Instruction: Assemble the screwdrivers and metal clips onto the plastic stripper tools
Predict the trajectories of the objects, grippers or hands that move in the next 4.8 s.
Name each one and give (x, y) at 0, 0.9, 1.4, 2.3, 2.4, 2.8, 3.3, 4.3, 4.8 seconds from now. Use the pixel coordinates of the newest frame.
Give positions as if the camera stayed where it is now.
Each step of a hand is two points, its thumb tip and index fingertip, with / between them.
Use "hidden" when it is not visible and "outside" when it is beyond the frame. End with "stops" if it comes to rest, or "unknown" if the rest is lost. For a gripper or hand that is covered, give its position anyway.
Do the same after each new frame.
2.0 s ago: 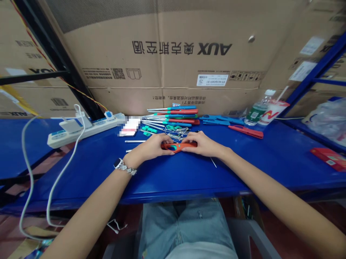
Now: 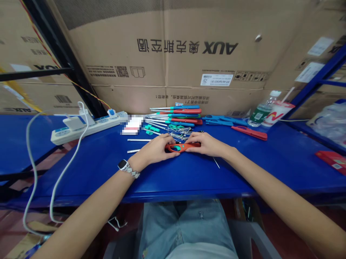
red lighter body with metal tube: (177, 150) (178, 150) (177, 149) (176, 143) (176, 138) (182, 131) (186, 122) (183, 134) (179, 126)
red plastic handle cover: (186, 146) (188, 147) (186, 146) (184, 142) (185, 139) (188, 139) hidden hidden hidden
left hand: (179, 154)/(173, 149) (180, 154)/(174, 148) (179, 150)/(176, 148) (178, 143)/(175, 136) (173, 134)/(165, 134) (180, 109)/(185, 121) (193, 125)/(184, 132) (184, 137)/(181, 140) (187, 126)/(179, 134)
right hand: (186, 151)/(182, 146) (185, 152)/(186, 147) (186, 153)/(188, 147) (185, 147)/(189, 150) (186, 143)/(191, 148) (182, 135)/(184, 146) (191, 127)/(190, 129) (188, 129)/(193, 132) (183, 134)/(185, 131)

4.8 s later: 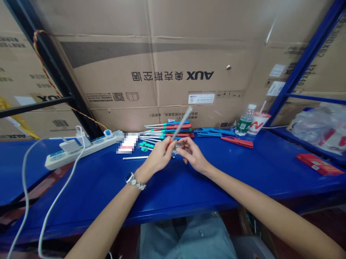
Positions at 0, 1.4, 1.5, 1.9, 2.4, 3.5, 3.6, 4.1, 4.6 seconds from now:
red lighter body with metal tube: (171, 142) (146, 146) (144, 145) (134, 146) (143, 150) (159, 155) (161, 153) (164, 154) (168, 152)
small green plastic collar: hidden hidden hidden hidden hidden (180, 145) (177, 144) (167, 151) (172, 148)
left hand: (178, 142)/(172, 149) (160, 135)/(155, 143) (157, 139)/(152, 146) (141, 143)/(136, 150) (151, 147)/(145, 153) (163, 154)/(160, 159) (166, 153)/(163, 158) (165, 157)/(167, 152) (171, 155)/(175, 147)
right hand: (174, 150)/(177, 146) (177, 149)/(178, 153) (176, 148)/(177, 151) (154, 146)/(154, 146) (161, 138)/(162, 139) (178, 140)/(183, 142) (175, 142)/(181, 142) (164, 148)/(170, 150) (166, 149)/(174, 151)

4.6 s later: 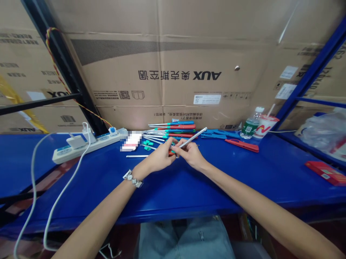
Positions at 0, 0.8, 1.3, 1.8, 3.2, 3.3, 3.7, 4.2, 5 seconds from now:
red lighter body with metal tube: (172, 152) (177, 149) (180, 152) (178, 147) (174, 160) (173, 161) (170, 162) (176, 159) (186, 167)
red plastic handle cover: hidden (173, 153) (177, 160) (177, 156) (181, 159) (180, 159) (178, 160) (183, 165) (192, 178)
small green plastic collar: (176, 148) (190, 140) (189, 137) (185, 129) hidden hidden (159, 160) (167, 152) (172, 146)
left hand: (175, 155)/(179, 148) (178, 155)/(175, 157) (190, 158)/(181, 168) (188, 154)/(182, 166) (174, 163)/(175, 161) (174, 163)/(174, 161) (162, 163)/(163, 161) (163, 152)/(162, 146) (172, 131)/(171, 140)
right hand: (170, 149)/(177, 151) (190, 131)/(191, 136) (189, 128)/(186, 139) (180, 138)/(176, 150) (180, 165)/(175, 159) (179, 164)/(176, 161) (182, 164)/(183, 164) (168, 156)/(174, 162) (170, 145)/(170, 152)

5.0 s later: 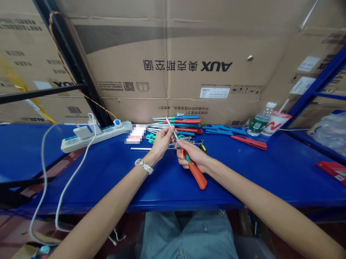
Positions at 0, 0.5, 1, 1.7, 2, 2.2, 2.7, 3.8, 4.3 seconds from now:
red lighter body with metal tube: (190, 161) (191, 161) (193, 163) (191, 151) (187, 160) (186, 160) (172, 161) (180, 161) (181, 161)
red plastic handle cover: (196, 173) (197, 171) (198, 174) (198, 158) (206, 161) (205, 160) hidden (185, 148) (187, 146)
small green plastic collar: (176, 140) (178, 136) (149, 109) hidden hidden hidden hidden hidden hidden
left hand: (177, 125)/(175, 134) (179, 129)/(177, 134) (151, 100)/(152, 109) (177, 135)/(171, 143) (167, 147)/(156, 156) (169, 153)/(166, 157) (172, 164)/(176, 153) (179, 164)/(175, 138) (182, 167)/(182, 158)
right hand: (175, 139)/(174, 146) (178, 136)/(178, 146) (180, 138)/(181, 147) (176, 131)/(178, 139) (167, 160)/(170, 158) (167, 160)/(170, 158) (168, 163)/(168, 159) (181, 149)/(178, 146) (184, 148)/(181, 143)

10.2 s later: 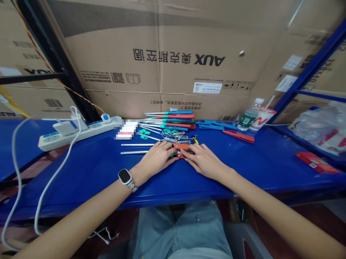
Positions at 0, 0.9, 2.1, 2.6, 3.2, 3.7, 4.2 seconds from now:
red lighter body with metal tube: (178, 155) (174, 152) (171, 154) (172, 153) (168, 154) stops
left hand: (179, 157)/(175, 155) (175, 155)/(174, 153) (172, 157)/(170, 152) stops
right hand: (185, 159)/(180, 152) (178, 161)/(174, 149) (179, 163)/(174, 151) (178, 165)/(174, 152) (173, 157)/(169, 153) (173, 157)/(168, 154) (173, 158)/(169, 156)

